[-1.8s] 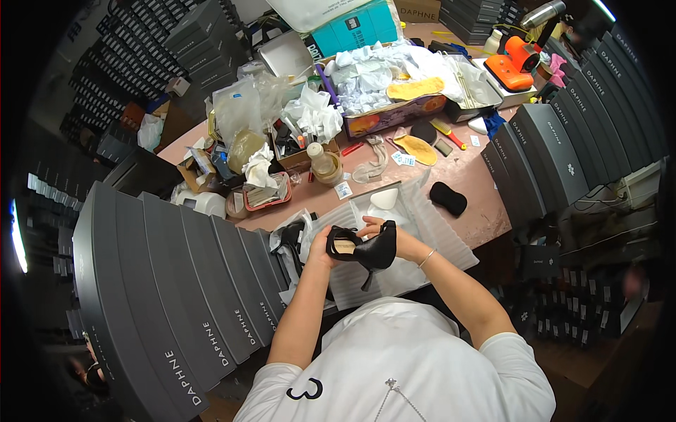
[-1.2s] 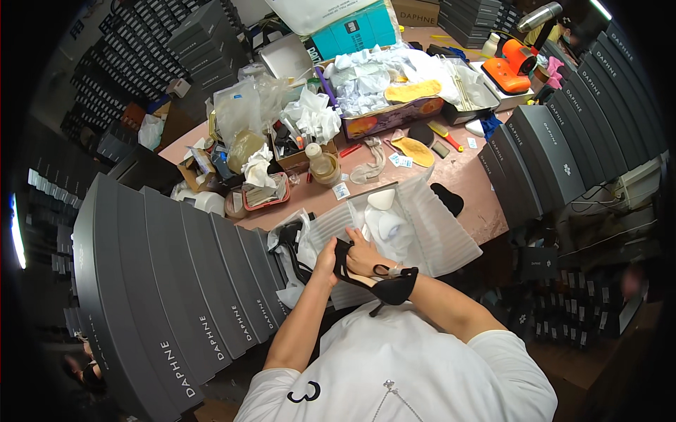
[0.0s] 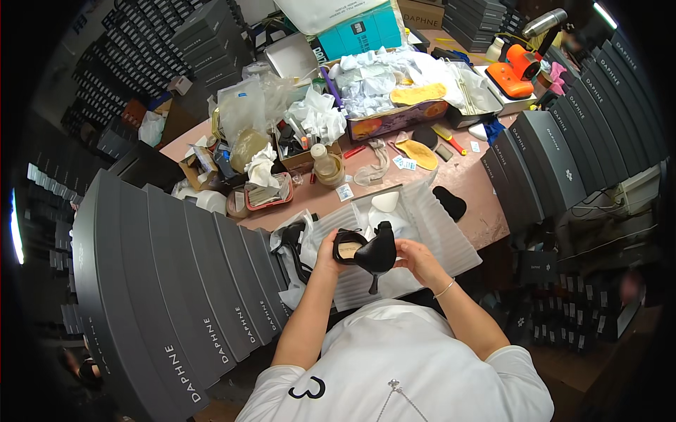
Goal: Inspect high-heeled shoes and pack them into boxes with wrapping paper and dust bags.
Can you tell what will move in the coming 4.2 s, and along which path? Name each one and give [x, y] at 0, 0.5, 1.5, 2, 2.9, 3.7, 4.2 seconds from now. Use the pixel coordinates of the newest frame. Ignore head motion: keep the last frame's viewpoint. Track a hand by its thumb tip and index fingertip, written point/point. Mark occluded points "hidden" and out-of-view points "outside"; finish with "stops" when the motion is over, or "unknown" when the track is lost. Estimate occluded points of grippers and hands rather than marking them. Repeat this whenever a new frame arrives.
black high-heeled shoe: [367, 251] [381, 269] [383, 304] [376, 302] [372, 305] [377, 301] [360, 292]
left hand: [337, 228]/[350, 229] [332, 236]/[317, 219] [372, 293]/[370, 281] [368, 291]/[361, 283] [363, 296]/[356, 288] [364, 297]/[360, 286] [351, 276]/[339, 268]
right hand: [403, 243]/[386, 245] [406, 285]/[401, 255] [387, 329]/[389, 309] [377, 331]/[379, 309] [376, 335]/[379, 312] [385, 325]/[387, 305] [371, 318]/[375, 295]

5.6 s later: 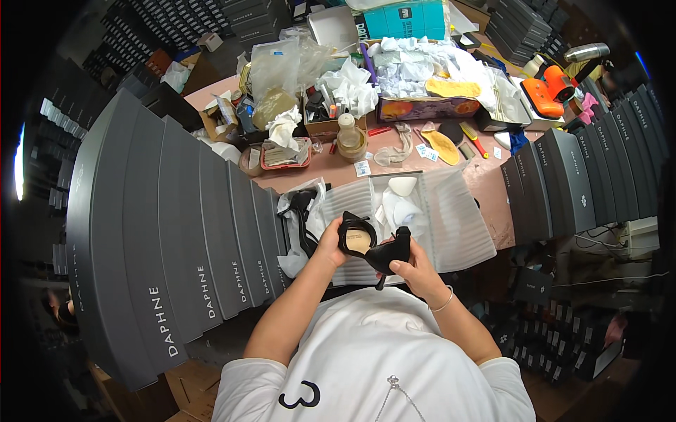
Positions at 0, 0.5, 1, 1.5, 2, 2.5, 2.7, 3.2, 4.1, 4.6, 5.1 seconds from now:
black high-heeled shoe: [374, 247] [381, 251] [381, 272] [378, 268] [371, 230] [393, 260] [393, 269] [383, 265] [380, 260] [366, 227] [390, 268]
left hand: [340, 217]/[358, 217] [350, 220]/[369, 223] [353, 216]/[362, 220] [351, 210]/[363, 214] [334, 201]/[364, 210] [362, 204]/[370, 201] [371, 219]/[370, 207] [369, 225]/[374, 225] [337, 197]/[346, 206] [336, 192]/[346, 199] [363, 194]/[369, 207]
right hand: [390, 265]/[386, 243] [383, 253]/[372, 241] [361, 238]/[359, 235] [363, 236]/[370, 240] [401, 223]/[396, 214] [375, 219]/[372, 199] [375, 224]/[371, 211] [366, 248]/[365, 232] [383, 248]/[379, 217] [426, 231]/[408, 230] [354, 250]/[368, 245]

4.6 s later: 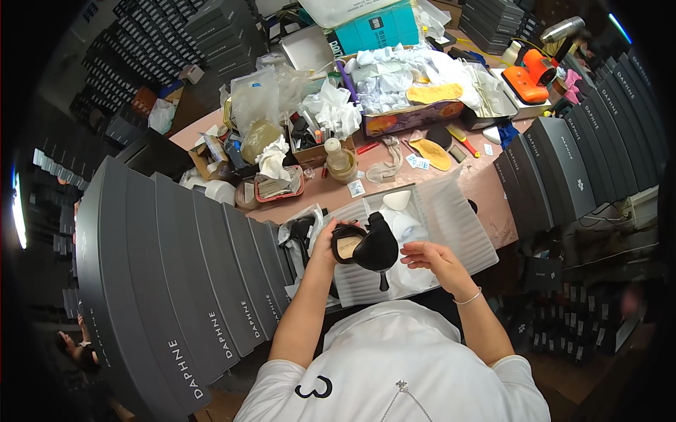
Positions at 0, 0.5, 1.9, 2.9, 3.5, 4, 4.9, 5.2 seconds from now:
black high-heeled shoe: [367, 246] [395, 284] [369, 290] [350, 254] [363, 263] [369, 279] [349, 258] [366, 270]
white shoe toe insert: [397, 200] [397, 200] [397, 200] [385, 206] [358, 244] [355, 243] [348, 242] [358, 248]
thin white dust bag: [407, 232] [407, 232] [407, 232] [407, 232] [400, 229] [401, 223] [391, 220] [399, 261]
left hand: [332, 216]/[343, 222] [359, 215]/[367, 226] [337, 245]/[348, 239] [322, 240]/[352, 238] [354, 254]/[366, 254] [357, 258]/[370, 261] [333, 248]/[356, 245] [345, 252]/[371, 254]
right hand: [424, 246]/[406, 247] [357, 272]/[370, 264] [386, 271]/[371, 289] [385, 209]/[387, 207] [407, 223]/[398, 213] [365, 245]/[352, 216] [386, 236]/[386, 220] [368, 256]/[371, 251]

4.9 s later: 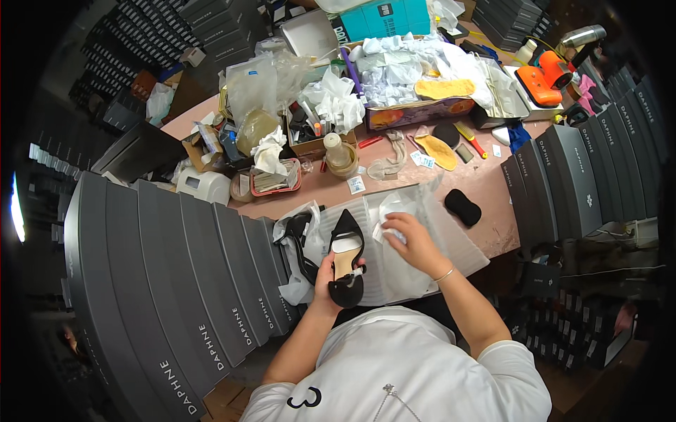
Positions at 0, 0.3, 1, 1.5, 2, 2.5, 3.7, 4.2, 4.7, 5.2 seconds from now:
black high-heeled shoe: [345, 262] [363, 275] [362, 243] [360, 257] [414, 275] [400, 317] [405, 311] [402, 309] [404, 309] [398, 307]
white shoe toe insert: [345, 244] [356, 250] [383, 212] stops
thin white dust bag: [392, 227] [406, 246] stops
left hand: [329, 250]/[354, 248] [342, 255]/[369, 258] [345, 239]/[353, 234] [349, 257]/[366, 250] [381, 282]/[385, 272] [375, 309]/[370, 282] [384, 309]/[386, 292] [383, 309]/[384, 292] [380, 302]/[382, 294] [375, 302]/[375, 293]
right hand: [386, 242]/[386, 225] [366, 260]/[369, 255] [374, 235]/[369, 217] [375, 234]/[374, 202] [384, 234]/[371, 234] [422, 282]/[399, 279] [419, 330]/[426, 294] [415, 329]/[421, 294] [415, 326]/[421, 292] [409, 326]/[414, 292]

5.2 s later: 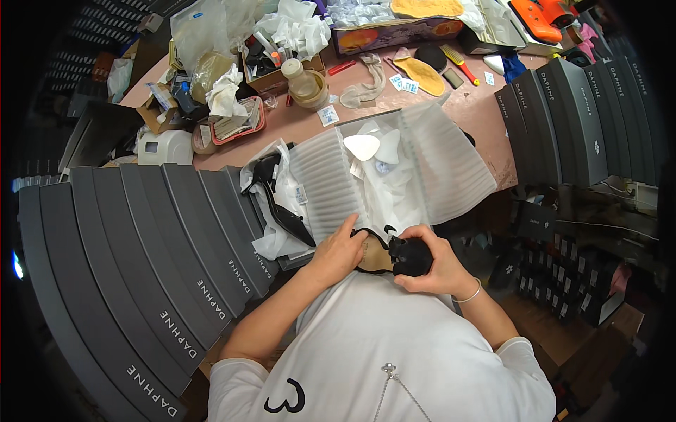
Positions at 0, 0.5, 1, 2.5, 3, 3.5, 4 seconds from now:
black high-heeled shoe: [386, 255] [385, 251] [382, 248] [398, 265] [393, 269] [391, 270] [397, 265]
left hand: [360, 249]/[359, 237] [362, 247]/[356, 240] [359, 239]/[360, 237] [364, 252]/[365, 245] [372, 241]/[371, 238] [373, 241]/[372, 238] [376, 238]/[375, 232]
right hand: [399, 281]/[403, 239] [394, 273]/[399, 233] [395, 268]/[399, 230] [375, 245]/[381, 261] [377, 260]/[391, 266] [379, 273]/[382, 270] [389, 250]/[386, 242]

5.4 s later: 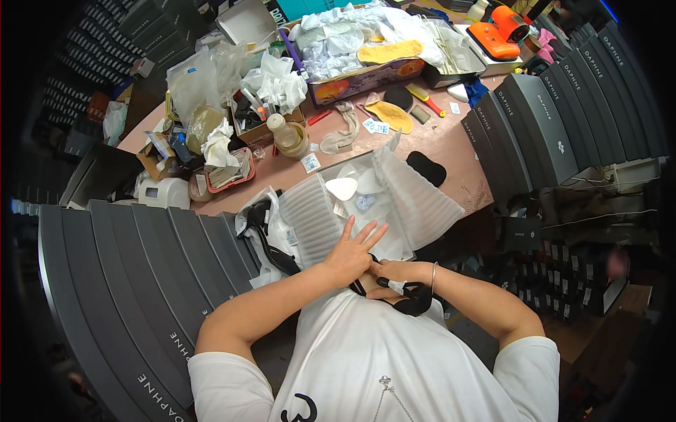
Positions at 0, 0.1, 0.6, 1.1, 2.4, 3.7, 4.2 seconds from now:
right hand: [369, 298]/[372, 273] [369, 299]/[371, 276] [369, 295]/[366, 277] [369, 290]/[375, 259] [370, 294]/[371, 279] [373, 278]/[368, 262] [368, 283]/[365, 260]

